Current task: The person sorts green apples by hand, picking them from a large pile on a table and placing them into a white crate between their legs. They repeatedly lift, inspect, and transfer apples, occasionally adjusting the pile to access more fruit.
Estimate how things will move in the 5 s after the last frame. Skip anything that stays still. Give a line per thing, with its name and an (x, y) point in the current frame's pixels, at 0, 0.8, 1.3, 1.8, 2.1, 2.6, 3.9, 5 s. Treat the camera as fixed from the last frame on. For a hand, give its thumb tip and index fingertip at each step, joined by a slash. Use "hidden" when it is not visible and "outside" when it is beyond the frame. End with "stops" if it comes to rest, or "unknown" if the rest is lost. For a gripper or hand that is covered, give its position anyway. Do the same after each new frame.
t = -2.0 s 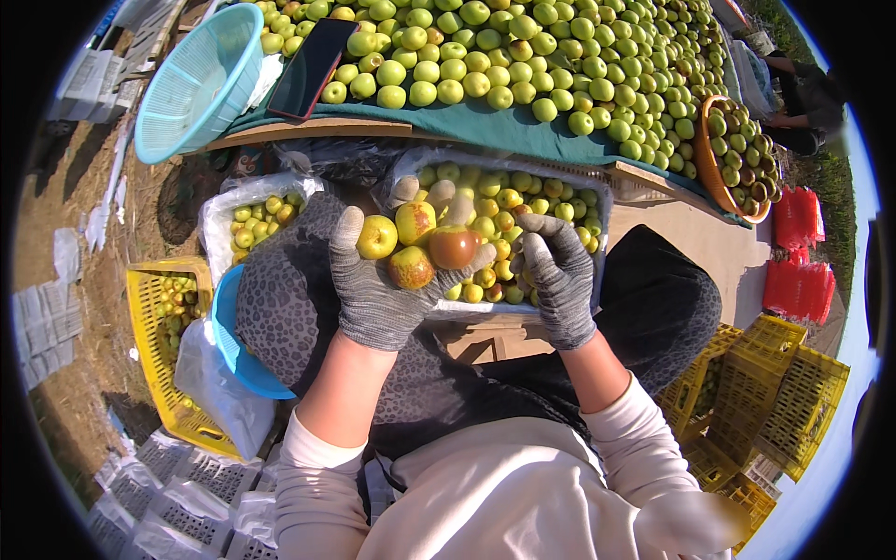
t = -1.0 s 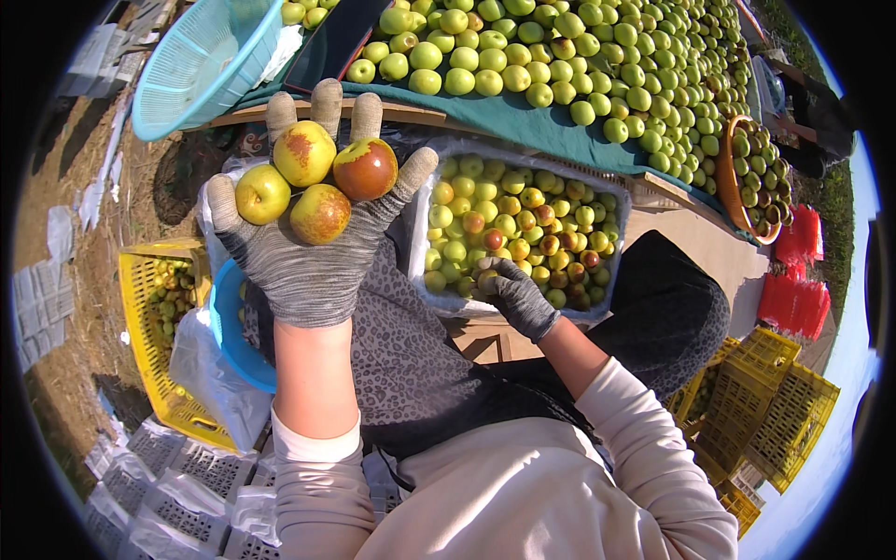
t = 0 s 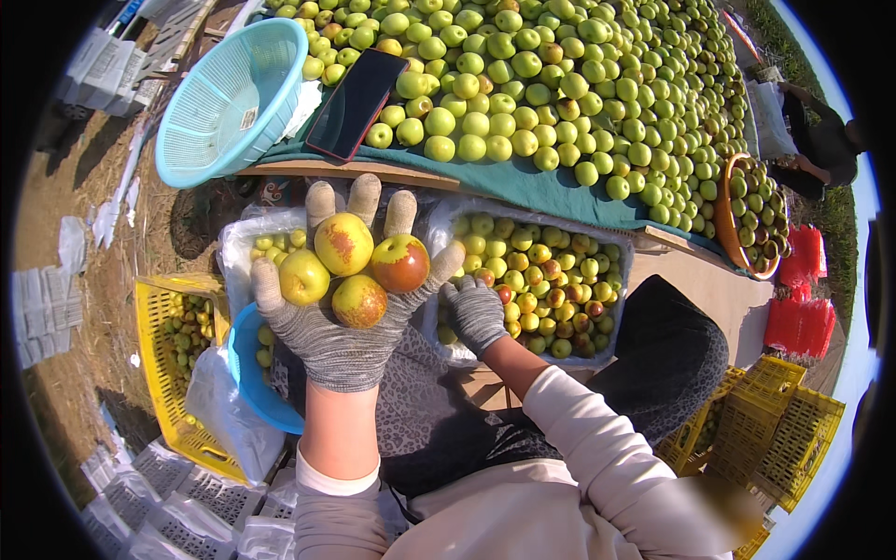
red-brown apple: (400, 263) (400, 249) (418, 255) (496, 294) (553, 276) hidden hidden hidden
three blotchy yellow apples: (336, 274) (342, 261) (359, 264) (448, 290) (454, 287) (427, 279) (436, 287) (441, 290)
left hand: (250, 270)/(319, 183) (262, 253)/(327, 184) (269, 247)/(350, 178) (389, 251)/(454, 223) (401, 247)/(464, 228) (378, 240)/(437, 223) (420, 241)/(441, 242) (430, 242)/(450, 242)
right hand: (448, 310)/(451, 291) (456, 301)/(449, 282) (460, 308)/(463, 298) (499, 318)/(517, 263) (541, 303)/(546, 266) (473, 333)/(471, 316) (463, 335)/(456, 311) (462, 332)/(465, 301)

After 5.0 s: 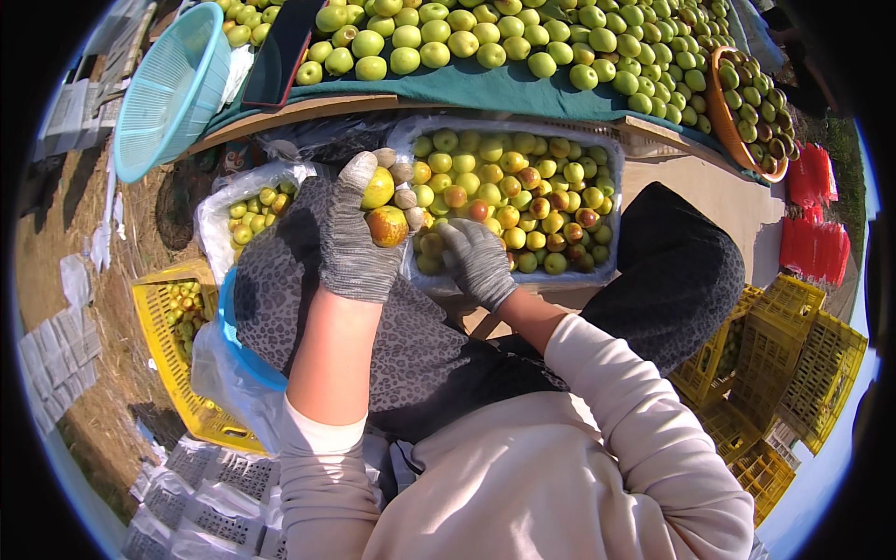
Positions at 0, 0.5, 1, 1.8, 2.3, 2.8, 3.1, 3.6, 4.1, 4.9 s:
red-blushed yellow apple: hidden hidden hidden hidden hidden hidden hidden (475, 278) (491, 281) (527, 288)
left hand: (361, 158)/(386, 155) (388, 165)/(396, 160) (501, 206)/(492, 181) (473, 218)/(461, 187) (422, 245)/(418, 235) (431, 250)/(418, 229) (433, 245)/(414, 231) (478, 196)/(500, 210) (663, 369)/(656, 340) (567, 238)/(572, 240)
right hand: (444, 259)/(442, 225) (436, 258)/(437, 232) (549, 210)/(558, 185) (517, 203)/(522, 177) (535, 203)/(532, 181) (525, 229)/(529, 213) (503, 255)/(502, 239) (491, 258)/(491, 219) (577, 138)/(594, 127) (599, 169)/(580, 179)

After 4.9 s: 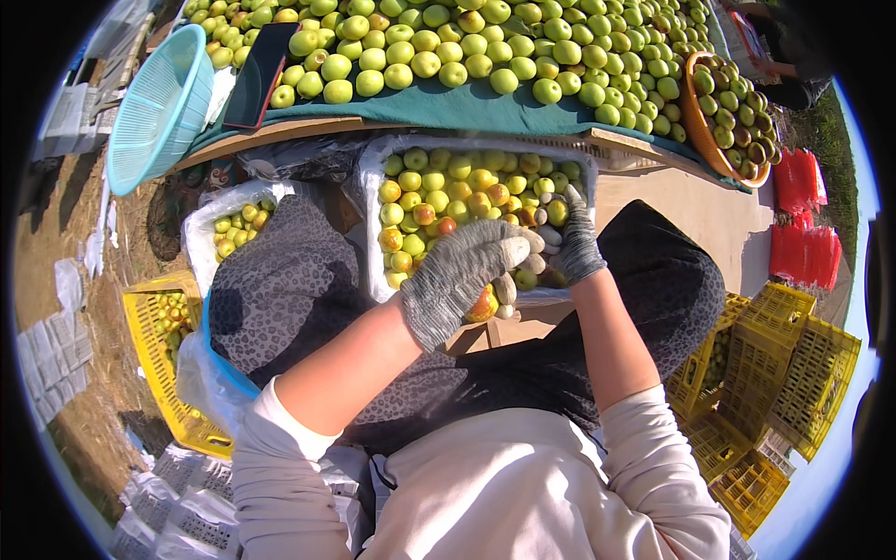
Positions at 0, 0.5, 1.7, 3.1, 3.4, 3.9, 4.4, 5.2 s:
red-blushed yellow apple: (480, 304) (337, 153) hidden hidden hidden hidden hidden hidden
yellow-green apple: (557, 213) (512, 216) hidden hidden hidden hidden hidden hidden
handful of yellow-green apples: hidden hidden hidden hidden hidden hidden (504, 57) outside
left hand: (518, 254)/(528, 255) (336, 115)/(353, 107) (412, 149)/(430, 145) (445, 92)/(462, 99) (449, 90)/(464, 96) (497, 79)/(507, 90) (503, 32)/(506, 48) outside
right hand: (569, 184)/(549, 194) (531, 212)/(509, 196) (413, 190)/(415, 144) (509, 185)/(516, 170) (511, 191)/(515, 168) (580, 70)/(582, 53) (563, 33)/(564, 9) outside

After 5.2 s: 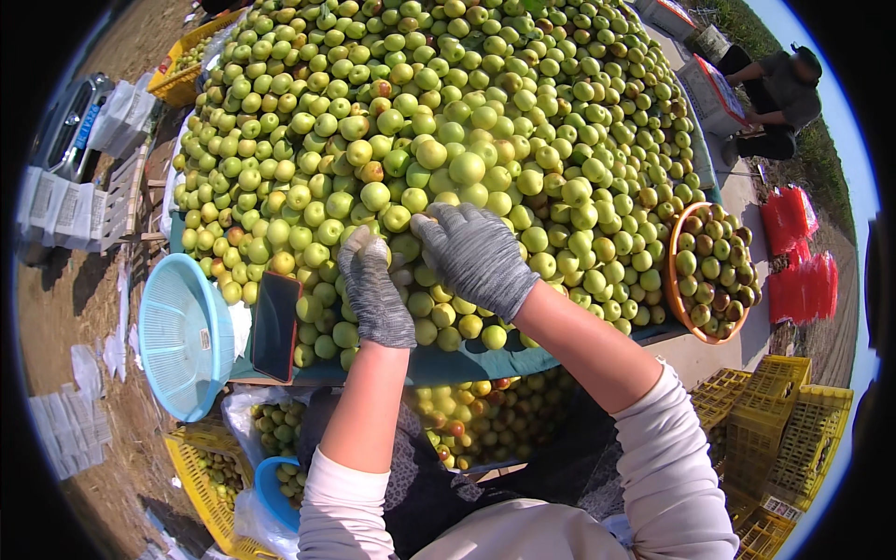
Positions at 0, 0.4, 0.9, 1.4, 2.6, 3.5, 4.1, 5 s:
handful of yellow-green apples: (384, 255) (399, 263) (421, 275) (413, 278) (399, 274) (415, 294) (414, 295) (418, 321)
left hand: (375, 239)/(364, 230) (387, 218)/(369, 193) (426, 250)/(427, 223) (397, 227)/(419, 231) (376, 233)/(407, 244) (395, 279)/(423, 293) (396, 276)/(421, 292) (400, 291)/(422, 303)
right hand: (442, 241)/(430, 211) (424, 241)/(425, 201) (471, 149)/(473, 119) (413, 82)/(403, 63) (556, 138)/(568, 126) (577, 55)/(591, 45) (665, 74)/(664, 76) (670, 125)/(652, 133)

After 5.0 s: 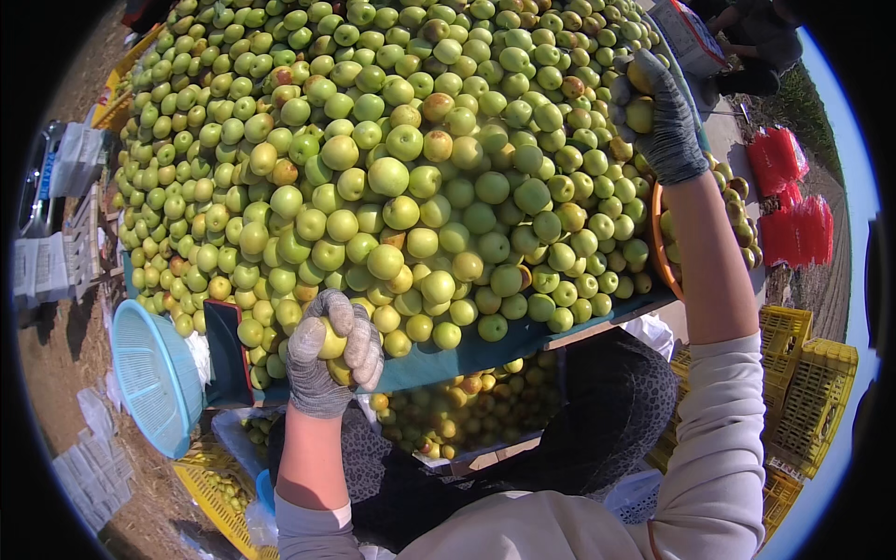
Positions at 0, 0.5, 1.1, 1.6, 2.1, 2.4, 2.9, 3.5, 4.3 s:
handful of yellow-green apples: (335, 351) (325, 437) (299, 458) (311, 465) (312, 464) (313, 465) (311, 467) (313, 466) (343, 452)
pair of yellow-green apples: (641, 95) (475, 459) hidden hidden hidden hidden hidden hidden hidden
yellow-green apple: hidden hidden hidden hidden (452, 443) (444, 423) hidden hidden hidden
yellow apple: hidden hidden hidden hidden hidden hidden (410, 400) (408, 459) hidden
left hand: (305, 323)/(339, 328) (281, 409)/(317, 406) (259, 442)/(286, 437) (272, 454)/(301, 439) (275, 449)/(303, 438) (275, 449)/(305, 438) (274, 454)/(304, 440) (276, 452)/(307, 438) (292, 439)/(345, 411)
right hand: (641, 60)/(618, 71) (466, 447)/(457, 445) (428, 433)/(427, 415) (426, 422)/(428, 406) (456, 440)/(442, 427) (442, 439)/(439, 408) (413, 407)/(408, 391) (421, 468)/(398, 449) (362, 492)/(355, 440)

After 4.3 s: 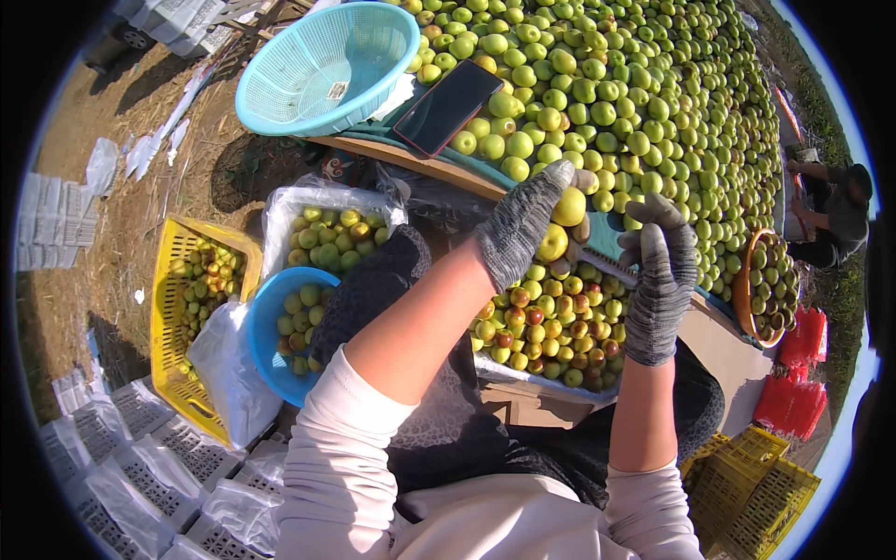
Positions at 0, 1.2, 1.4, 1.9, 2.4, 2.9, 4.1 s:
handful of yellow-green apples: (560, 224) (544, 224) (542, 225) (562, 263) hidden hidden hidden
left hand: (563, 161)/(592, 190) (562, 169)/(572, 182) (562, 172)/(570, 184) (579, 230)/(583, 220) (591, 303)/(588, 280) (495, 339)/(498, 331) (625, 244)/(625, 231)
right hand: (642, 219)/(639, 188) (525, 290)/(529, 274) (524, 286)/(529, 277) (603, 293)/(602, 280) (582, 350)/(593, 332) (552, 344)/(560, 330) (663, 228)/(668, 204)

